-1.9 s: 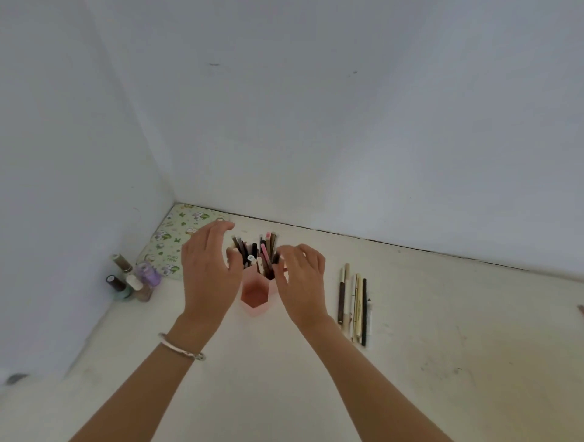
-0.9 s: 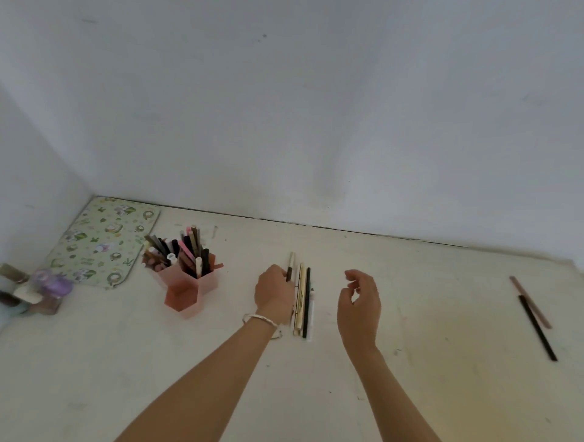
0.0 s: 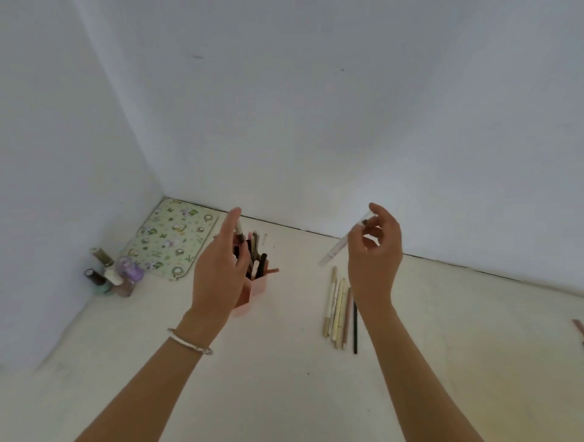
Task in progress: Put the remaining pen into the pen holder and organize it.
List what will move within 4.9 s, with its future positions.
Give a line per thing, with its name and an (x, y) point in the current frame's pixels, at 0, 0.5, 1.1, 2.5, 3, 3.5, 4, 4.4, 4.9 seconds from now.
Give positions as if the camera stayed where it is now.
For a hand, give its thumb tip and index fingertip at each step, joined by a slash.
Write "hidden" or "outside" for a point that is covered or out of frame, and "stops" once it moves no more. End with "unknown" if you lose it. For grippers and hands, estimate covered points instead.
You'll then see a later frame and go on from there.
white pen with clear cap: (345, 241) (271, 244) hidden hidden hidden hidden hidden hidden hidden
beige pen: (329, 302) (329, 302) (329, 302) (249, 230) hidden hidden hidden hidden hidden
thin black pen: (355, 324) (355, 324) (355, 324) (365, 254) (321, 240) (270, 254) (270, 254) (270, 254) hidden
slim white pen: (334, 308) (334, 308) (334, 308) (334, 308) (334, 308) (334, 308) (346, 294) (358, 238) (292, 214)
rose-brown pen: (347, 318) (347, 318) (347, 318) (347, 318) (347, 318) (347, 318) (347, 318) (347, 318) (357, 309)
left hand: (246, 243)/(239, 209) (216, 251)/(219, 226) (321, 289)/(327, 278) (251, 223)/(235, 182) (246, 230)/(244, 217) (215, 225)/(219, 203) (337, 297)/(335, 292) (360, 245)/(356, 208) (295, 219)/(288, 176)
right hand: (361, 228)/(370, 206) (279, 238)/(283, 218) (363, 250)/(369, 227) (364, 249)/(390, 215) (326, 238)/(355, 214) (291, 259)/(282, 228) (415, 289)/(411, 263) (379, 307)/(375, 293) (362, 298)/(367, 289)

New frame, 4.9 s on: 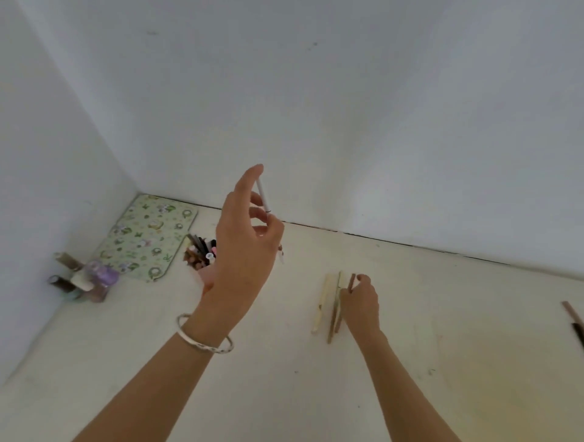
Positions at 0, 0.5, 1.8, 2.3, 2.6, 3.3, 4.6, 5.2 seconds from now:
rose-brown pen: (345, 303) (321, 233) hidden hidden hidden hidden hidden hidden
pale yellow pen: (321, 303) (321, 303) (327, 262) (275, 219) (202, 215) hidden hidden hidden
slim gold pen: (335, 308) (335, 308) (335, 308) (333, 273) (318, 217) hidden hidden hidden
thick black pen: (579, 336) (579, 336) (579, 336) (579, 336) (579, 336) (579, 336) (579, 336) (562, 301)
left hand: (271, 214)/(260, 167) (227, 243)/(229, 235) (327, 270)/(323, 250) (282, 218)/(266, 171) (210, 221)/(196, 181) (172, 242)/(186, 222) outside (562, 325)/(568, 303)
right hand: (350, 290)/(355, 281) (338, 227)/(359, 203) (387, 285)/(383, 265) (338, 264)/(352, 234) (322, 216)/(366, 178) (251, 253)/(250, 226) outside outside

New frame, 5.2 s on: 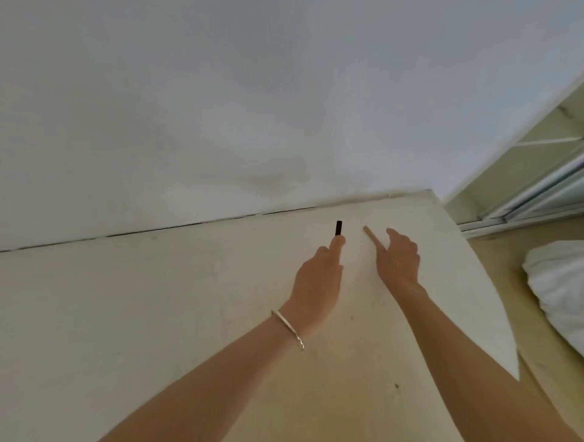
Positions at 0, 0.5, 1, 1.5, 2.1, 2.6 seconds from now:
thick black pen: (338, 235) (19, 280) outside hidden hidden hidden
dusty pink pen: (375, 240) (163, 234) outside outside outside hidden
left hand: (337, 262)/(341, 236) (25, 268)/outside outside outside outside outside
right hand: (383, 247)/(390, 234) (159, 233)/(170, 179) outside outside outside outside

